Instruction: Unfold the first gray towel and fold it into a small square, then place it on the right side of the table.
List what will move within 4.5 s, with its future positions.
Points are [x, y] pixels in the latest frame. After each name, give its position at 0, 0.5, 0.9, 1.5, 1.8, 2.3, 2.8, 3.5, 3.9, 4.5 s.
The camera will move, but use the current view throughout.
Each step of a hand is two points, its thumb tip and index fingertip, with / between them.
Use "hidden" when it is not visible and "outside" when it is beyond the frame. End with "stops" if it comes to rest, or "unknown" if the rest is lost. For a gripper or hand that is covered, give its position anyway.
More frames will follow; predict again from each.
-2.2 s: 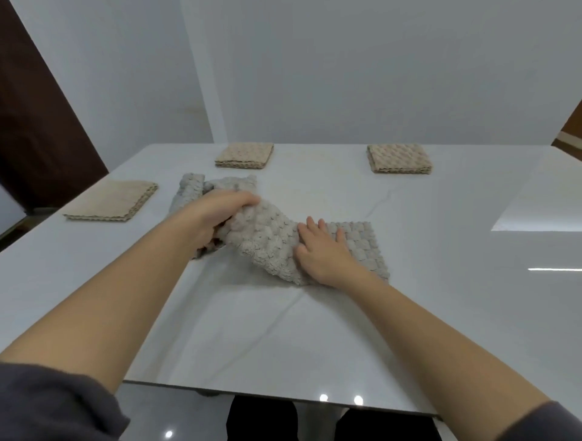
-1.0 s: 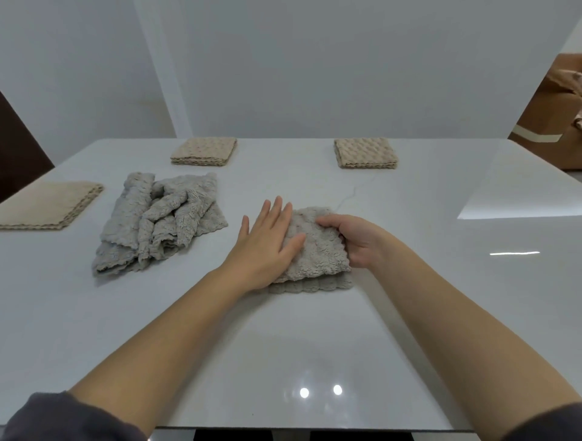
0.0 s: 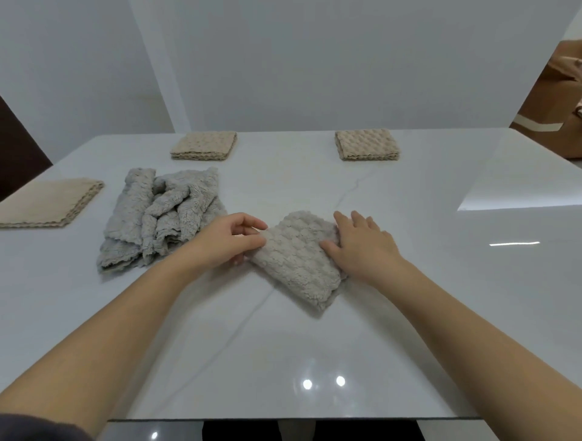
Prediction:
gray textured towel: [301, 256] [279, 237] [276, 242] [281, 244] [283, 242] [282, 242] [281, 242] [282, 243] [280, 244] [276, 246]
left hand: [263, 238]/[266, 229] [251, 240]/[248, 236] [249, 251]/[238, 255] [277, 215]/[267, 187] [282, 230]/[270, 205] [283, 231]/[272, 206] [283, 230]/[271, 206] [266, 217]/[251, 189] [268, 240]/[256, 211] [225, 246]/[213, 193]
right hand: [324, 237]/[337, 212] [292, 219]/[290, 194] [263, 227]/[271, 203] [297, 197]/[292, 184] [328, 228]/[323, 224] [303, 257]/[312, 260] [318, 267]/[318, 270] [300, 217]/[298, 192] [283, 234]/[290, 206] [324, 207]/[322, 218]

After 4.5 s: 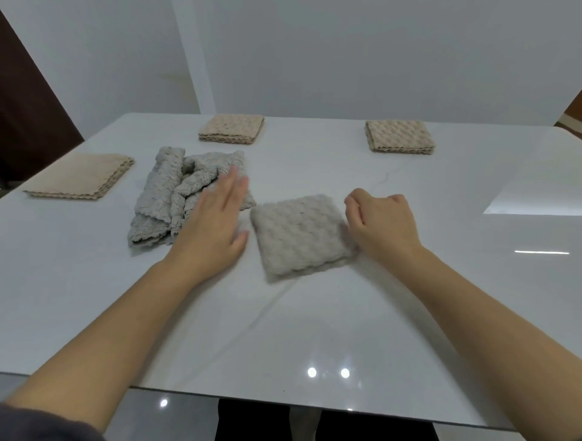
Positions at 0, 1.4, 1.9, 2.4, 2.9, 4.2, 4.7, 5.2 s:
gray textured towel: [302, 234] [302, 236] [300, 241] [301, 244] [303, 244] [340, 250] [423, 228] [420, 225]
left hand: [251, 230]/[243, 176] [289, 230]/[275, 200] [257, 247]/[238, 189] [285, 239]/[270, 207] [285, 245]/[270, 211] [283, 223]/[265, 198] [323, 197]/[313, 193] [304, 228]/[293, 203]
right hand: [356, 198]/[351, 210] [312, 229]/[317, 201] [349, 204]/[340, 199] [310, 233]/[313, 204] [311, 233]/[312, 204] [354, 220]/[358, 207] [363, 227]/[360, 200] [344, 223]/[340, 197]

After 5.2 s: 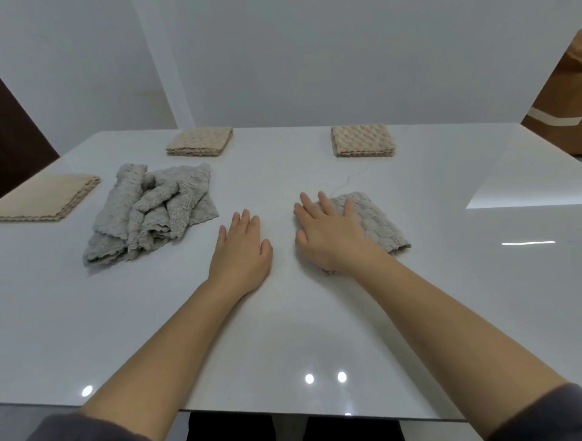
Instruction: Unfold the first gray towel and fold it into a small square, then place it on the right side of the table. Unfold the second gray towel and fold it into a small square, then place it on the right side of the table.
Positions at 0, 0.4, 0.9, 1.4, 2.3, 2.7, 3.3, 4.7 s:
gray textured towel: [356, 227] [417, 211] [531, 201] [569, 197] [533, 199] stops
gray textured towel: [173, 203] [173, 203] [173, 203] [173, 203] [178, 194] [175, 193] [202, 204] [275, 229]
left hand: [263, 236]/[253, 212] [272, 238]/[264, 212] [320, 238]/[311, 209] [323, 241]/[314, 212] [179, 217]/[169, 196] [170, 204]/[162, 202] [166, 207]/[167, 203] [231, 240]/[235, 235]
right hand: [300, 228]/[298, 203] [366, 214]/[359, 190] [476, 200]/[463, 179] [507, 197]/[496, 176] [244, 224]/[235, 202] [210, 205]/[200, 200] [293, 219]/[284, 202] [301, 221]/[302, 202]

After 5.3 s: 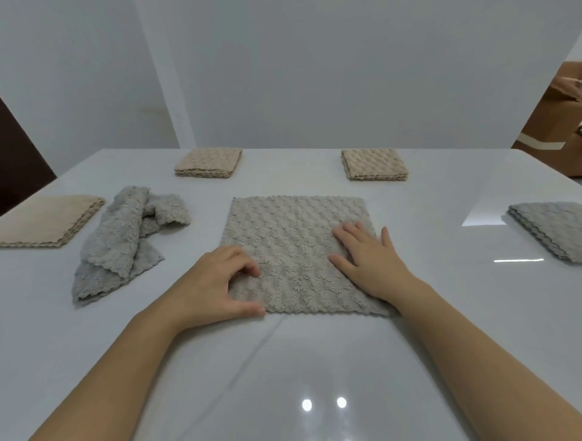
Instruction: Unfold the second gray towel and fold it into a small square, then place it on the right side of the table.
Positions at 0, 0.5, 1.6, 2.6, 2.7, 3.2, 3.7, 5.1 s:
gray textured towel: [300, 249] [297, 239] [298, 266] [297, 264] [296, 265] [299, 271] [302, 281] [295, 254]
left hand: [265, 313]/[260, 281] [226, 271]/[240, 259] [260, 222]/[270, 219] [261, 242]/[247, 217] [280, 257]/[275, 230] [229, 279]/[217, 248] [248, 328]/[253, 325] [218, 223]/[219, 239]
right hand: [330, 254]/[333, 226] [338, 271]/[325, 254] [320, 223]/[312, 215] [320, 239]/[328, 214] [304, 256]/[307, 228] [353, 270]/[356, 241] [346, 325]/[340, 311] [356, 212]/[352, 216]

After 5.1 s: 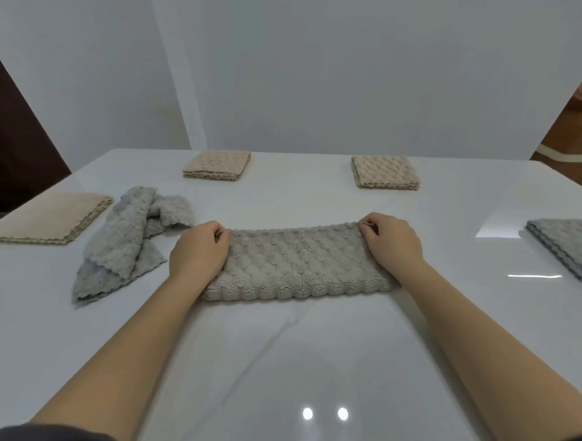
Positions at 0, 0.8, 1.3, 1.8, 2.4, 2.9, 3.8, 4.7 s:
left hand: [223, 227]/[222, 243] [285, 249]/[274, 224] [284, 248]/[275, 222] [283, 249]/[274, 223] [306, 252]/[294, 225] [241, 254]/[230, 230] [240, 256]/[229, 232] [291, 250]/[282, 225]
right hand: [364, 221]/[360, 225] [314, 248]/[320, 223] [306, 251]/[310, 222] [323, 252]/[327, 225] [335, 249]/[343, 224] [322, 239]/[324, 212] [323, 251]/[326, 227] [307, 251]/[309, 224]

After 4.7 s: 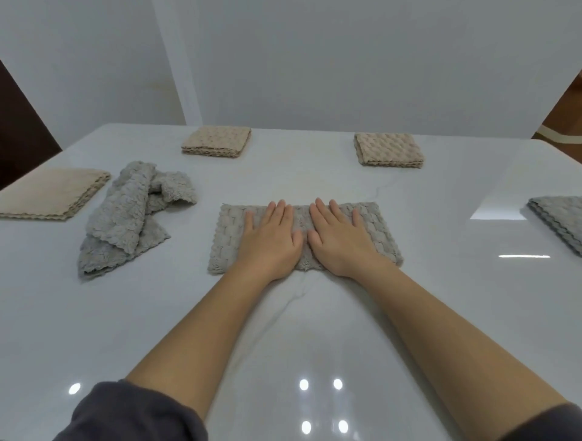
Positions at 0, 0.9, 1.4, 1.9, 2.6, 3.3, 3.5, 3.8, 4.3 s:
gray textured towel: [304, 236] [300, 238] [301, 236] [287, 237] [328, 230] [335, 235] [335, 235] [328, 240] [324, 252]
left hand: [296, 227]/[286, 203] [201, 224]/[177, 211] [235, 230]/[221, 237] [227, 198]/[230, 201] [325, 216]/[316, 193] [349, 234]/[336, 204] [342, 224]/[332, 200] [300, 207]/[298, 192] [288, 235]/[289, 220]
right hand: [312, 228]/[313, 202] [331, 224]/[342, 194] [297, 230]/[308, 204] [278, 225]/[284, 207] [345, 197]/[323, 206] [357, 212]/[365, 223] [359, 215]/[357, 224] [360, 208]/[377, 180] [341, 232]/[346, 210]

